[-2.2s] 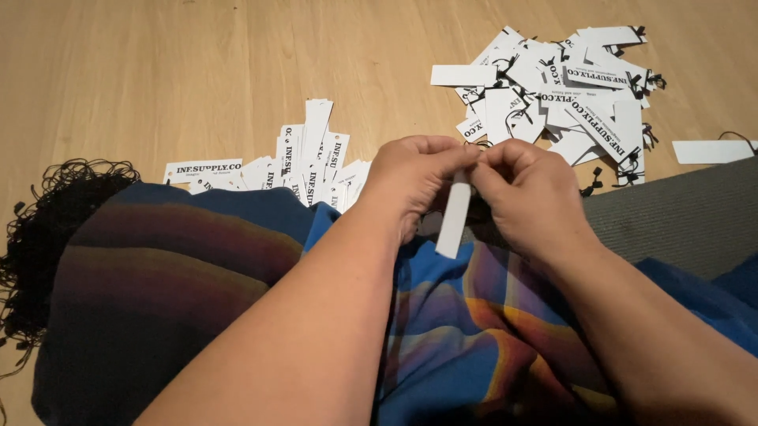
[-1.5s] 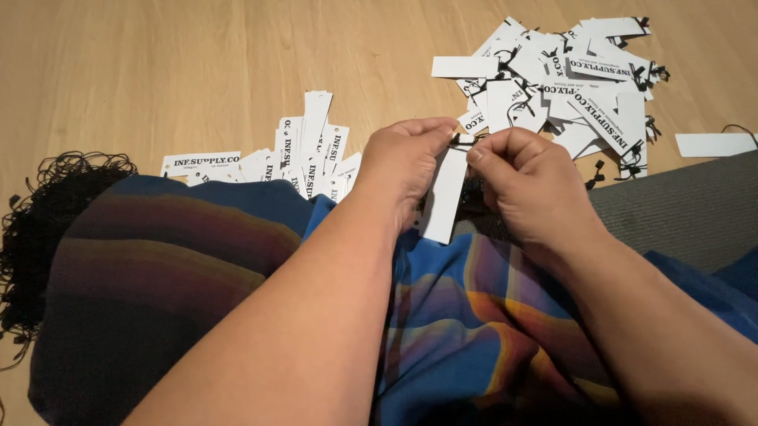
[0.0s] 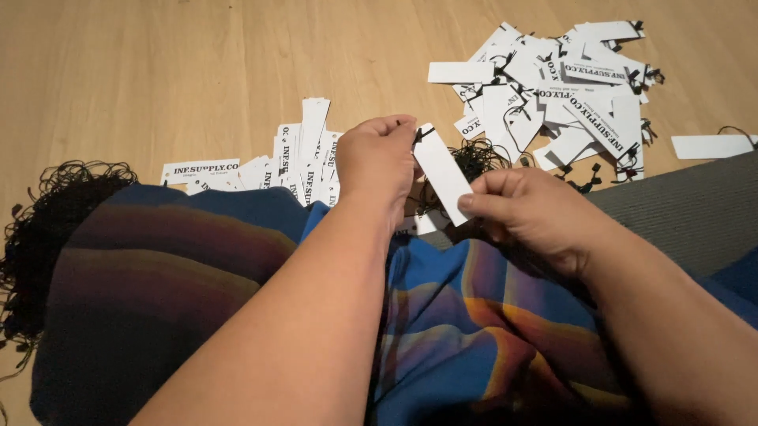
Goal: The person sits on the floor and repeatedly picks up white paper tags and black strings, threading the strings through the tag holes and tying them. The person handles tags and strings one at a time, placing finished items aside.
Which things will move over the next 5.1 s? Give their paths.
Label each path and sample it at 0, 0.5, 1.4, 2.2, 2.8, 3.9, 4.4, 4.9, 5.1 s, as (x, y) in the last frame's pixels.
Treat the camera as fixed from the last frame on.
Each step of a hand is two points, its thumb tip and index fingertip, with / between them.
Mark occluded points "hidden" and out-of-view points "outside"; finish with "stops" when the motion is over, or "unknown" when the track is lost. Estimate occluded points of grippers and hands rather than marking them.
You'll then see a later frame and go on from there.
white paper tag: (443, 175) (575, 74) stops
white paper tag: hidden hidden hidden hidden hidden hidden hidden (399, 123) (431, 178)
black tag string: hidden hidden hidden (476, 159) (460, 166) (468, 185) (479, 178) (484, 169) (492, 143)
left hand: (412, 129)/(418, 125) (448, 192)/(452, 183) (452, 199)/(460, 189) (469, 145)/(473, 152) (446, 116)/(461, 111) (366, 186)/(349, 166) (353, 179)/(356, 174) (387, 115)/(388, 112) (432, 146)/(441, 120)
right hand: (467, 203)/(468, 213) (485, 198)/(492, 182) (461, 190)/(460, 193) (482, 159)/(493, 119) (444, 182)/(433, 137) (474, 189)/(466, 180) (478, 190)/(475, 191) (484, 174)/(481, 183) (497, 146)/(491, 149)

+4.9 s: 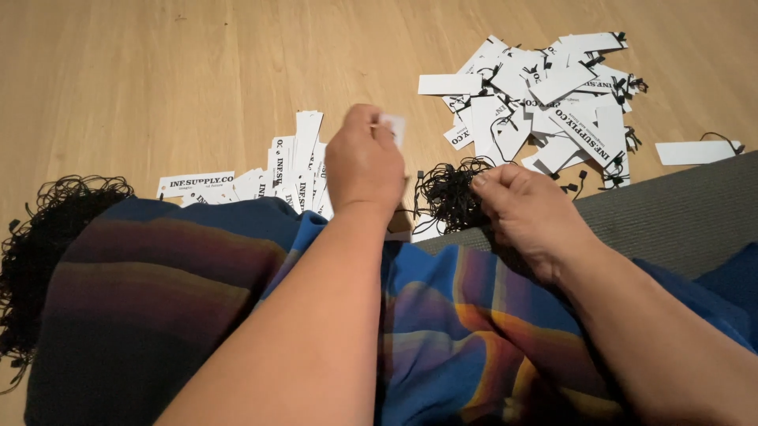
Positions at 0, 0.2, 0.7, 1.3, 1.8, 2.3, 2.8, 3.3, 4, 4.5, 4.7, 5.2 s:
white paper tag: (392, 133) (424, 186) (451, 209) (455, 206) (456, 213) (448, 218) (438, 197) (439, 197) (441, 197) (439, 211) (440, 203) (449, 208)
black tag string: (476, 176) (483, 151) (475, 160) (471, 158) (460, 156) (472, 137) (457, 162) (455, 166) (452, 171) (468, 174) (465, 177) (466, 169)
left hand: (380, 125)/(381, 122) (425, 155)/(432, 130) (463, 174)/(479, 152) (462, 164)/(473, 145) (458, 172)/(455, 137) (498, 189)/(483, 158) (444, 158)/(454, 153) (488, 158)/(491, 173) (454, 149)/(454, 166) (470, 174)/(462, 174) (460, 157)/(455, 160) (458, 161)/(455, 162)
right hand: (475, 182)/(473, 191) (488, 154)/(482, 157) (481, 163)/(480, 170) (471, 161)/(472, 163) (467, 162)/(467, 155) (472, 155)/(465, 160) (465, 172)/(466, 171) (470, 183)/(461, 187) (461, 183)/(464, 179) (466, 185)/(466, 190) (465, 187)/(465, 192) (472, 182)/(472, 177)

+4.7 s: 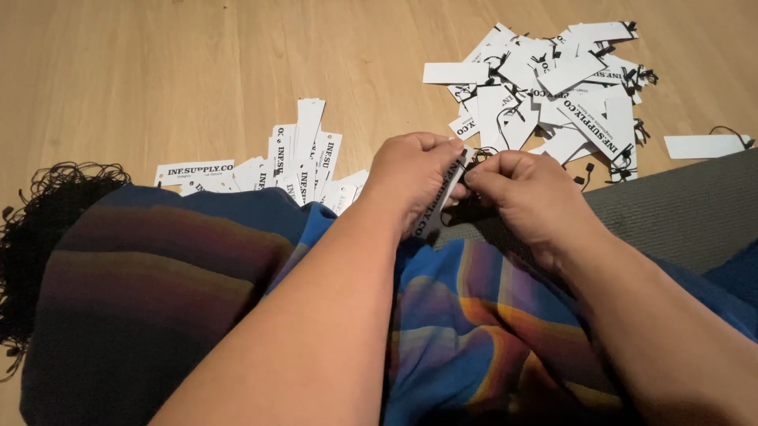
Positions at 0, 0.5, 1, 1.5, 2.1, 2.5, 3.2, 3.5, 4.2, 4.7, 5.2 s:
white paper tag: (441, 195) (450, 200) (447, 214) (441, 195) (432, 222) (435, 202) (441, 193) (447, 184) (435, 203) (438, 203) hidden
black tag string: (467, 168) (468, 160) (466, 159) (464, 158) (460, 163) (458, 166) (463, 161) (464, 153) (457, 159) (467, 161) (477, 166)
left hand: (463, 147)/(457, 151) (460, 152)/(457, 153) (482, 141)/(487, 168) (455, 143)/(456, 140) (478, 154)/(472, 170) (462, 149)/(465, 141) (469, 144)/(465, 146) (460, 134)/(459, 135) (461, 137)/(460, 150) (472, 143)/(467, 155) (477, 173)/(470, 175)
right hand: (467, 178)/(467, 184) (474, 173)/(474, 169) (465, 161)/(464, 161) (470, 168)/(471, 168) (460, 173)/(461, 180) (470, 174)/(472, 178) (461, 164)/(461, 166) (470, 166)/(471, 165) (463, 163)/(472, 157) (470, 173)/(473, 173) (481, 173)/(481, 177)

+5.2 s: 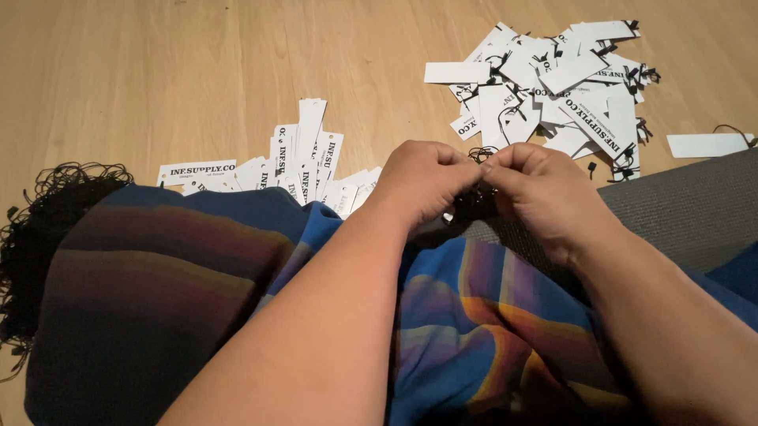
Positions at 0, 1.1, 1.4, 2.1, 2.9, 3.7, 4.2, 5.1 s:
white paper tag: hidden (449, 203) (453, 210) (486, 132) (519, 122) stops
black tag string: (481, 166) hidden hidden (492, 85) (534, 94) hidden hidden hidden
black tag string: hidden hidden hidden hidden hidden (452, 153) (463, 135) (395, 97)
left hand: (480, 172)/(473, 174) (487, 146)/(487, 156) (487, 154)/(488, 162) (388, 161)/(371, 157) (386, 169)/(393, 174) (432, 155)/(439, 153) (443, 114)/(444, 88) (383, 85)/(378, 59)
right hand: (484, 172)/(484, 177) (475, 139)/(477, 169) (477, 152)/(476, 177) (492, 157)/(496, 167) (487, 196)/(482, 183) (472, 168)/(466, 159) (474, 153)/(463, 150) (469, 184)/(465, 154)

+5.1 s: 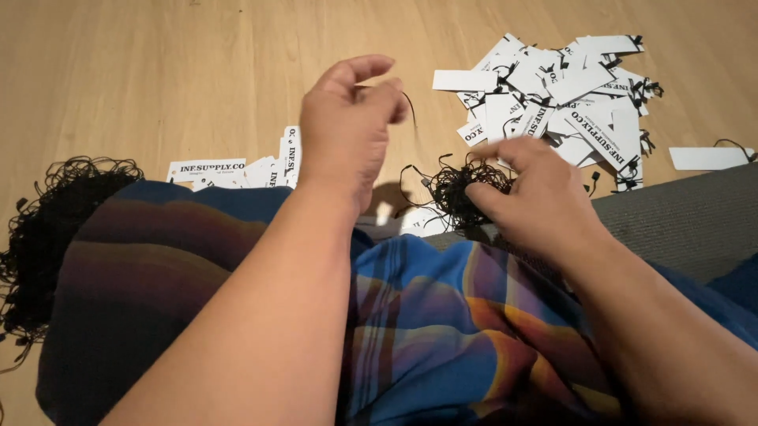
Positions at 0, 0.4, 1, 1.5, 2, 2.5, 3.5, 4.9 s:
black tag string: (406, 102) (452, 168) (480, 173) (495, 157) (472, 194) (471, 205) (475, 161) (475, 156)
left hand: (395, 89)/(391, 64) (452, 151)/(453, 121) (392, 165)/(399, 148) (379, 172)/(377, 162) (365, 165)/(363, 164) (369, 175)/(370, 178) (397, 123)/(407, 121) (483, 160)/(467, 162)
right hand: (476, 189)/(471, 159) (457, 186)/(443, 160) (482, 181)/(478, 193) (495, 149)/(506, 168) (469, 203)/(472, 196) (472, 205)/(470, 202) (482, 171)/(480, 173) (466, 162)/(470, 166)

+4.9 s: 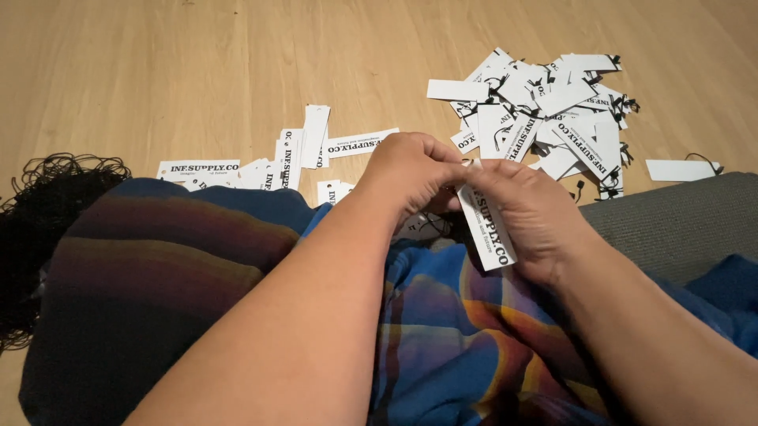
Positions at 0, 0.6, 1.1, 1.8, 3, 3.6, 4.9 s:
white paper tag: (487, 225) (477, 226) (477, 238) (441, 206) (445, 207) (447, 214) (455, 195)
left hand: (477, 169)/(461, 171) (463, 181)/(464, 169) (462, 193)/(462, 187) (439, 169)/(451, 159) (450, 161)/(458, 148) (461, 168)/(458, 163) (481, 160)/(473, 162)

